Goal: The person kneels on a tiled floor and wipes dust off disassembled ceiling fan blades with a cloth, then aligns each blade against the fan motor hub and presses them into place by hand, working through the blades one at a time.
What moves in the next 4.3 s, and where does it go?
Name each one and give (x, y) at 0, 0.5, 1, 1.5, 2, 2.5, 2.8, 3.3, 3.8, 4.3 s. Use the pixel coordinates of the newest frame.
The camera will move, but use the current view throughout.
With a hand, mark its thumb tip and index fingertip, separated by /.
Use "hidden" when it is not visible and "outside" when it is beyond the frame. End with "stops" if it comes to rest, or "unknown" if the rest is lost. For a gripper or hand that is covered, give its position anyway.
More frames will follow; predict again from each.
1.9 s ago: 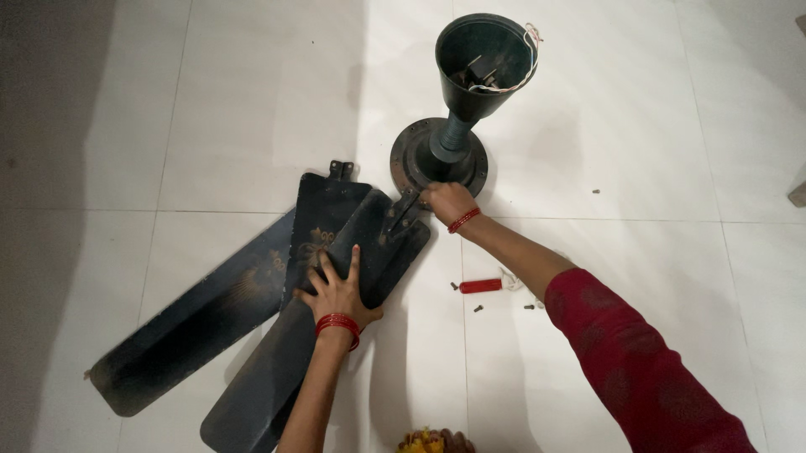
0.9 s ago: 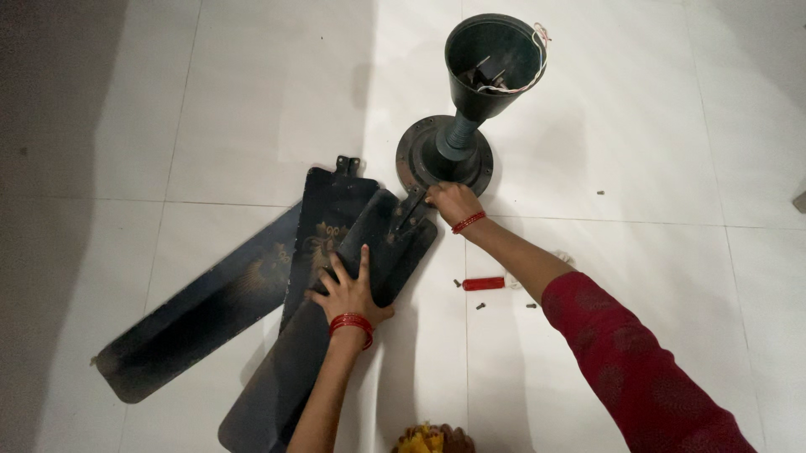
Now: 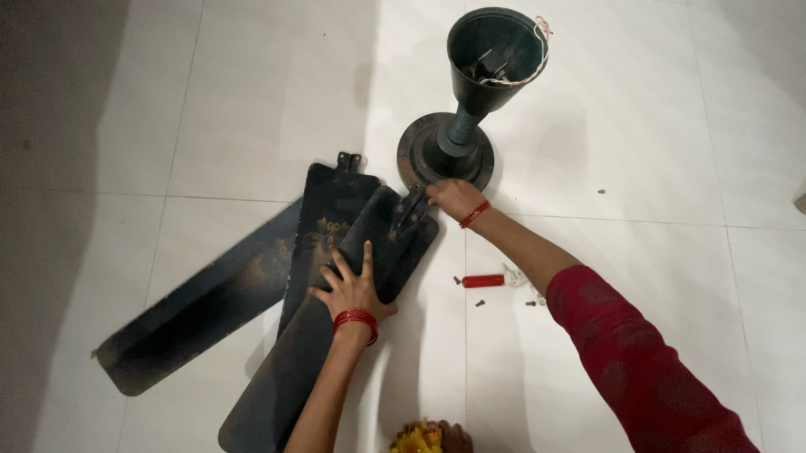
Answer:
black ceiling fan blade: (324, 322) (324, 322) (325, 321) (324, 322) (322, 323) (324, 323) (325, 324) (330, 322) (334, 321) (340, 319)

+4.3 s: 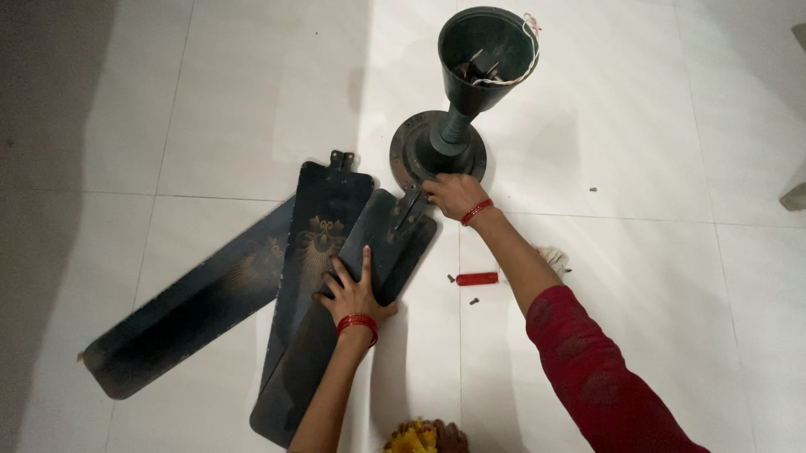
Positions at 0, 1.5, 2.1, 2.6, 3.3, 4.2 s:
left hand: (399, 310)/(364, 246) (406, 270)/(416, 204) stops

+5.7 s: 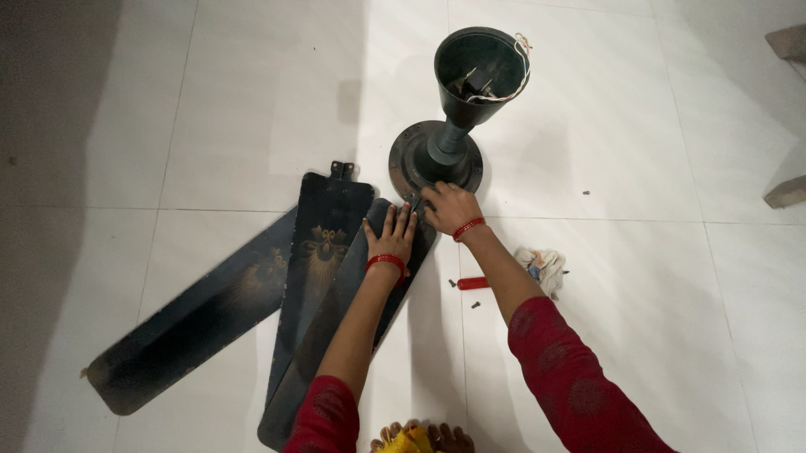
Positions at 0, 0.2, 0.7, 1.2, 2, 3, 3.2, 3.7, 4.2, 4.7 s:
left hand: (407, 279)/(415, 213) (408, 280)/(415, 213) (407, 281)/(415, 213) (408, 281)/(415, 214) (406, 275)/(422, 214) (407, 274)/(424, 216) (407, 273)/(424, 215) (418, 280)/(412, 208) (413, 292)/(398, 214) (411, 294)/(400, 215)
right hand: (429, 207)/(429, 195) (427, 205)/(428, 193) (429, 205)/(429, 195) (428, 204)/(431, 197) (426, 204)/(426, 193) (435, 229)/(436, 221) (450, 279)/(453, 267) (454, 261)/(455, 265) (431, 194)/(427, 194) (419, 191)/(413, 189)

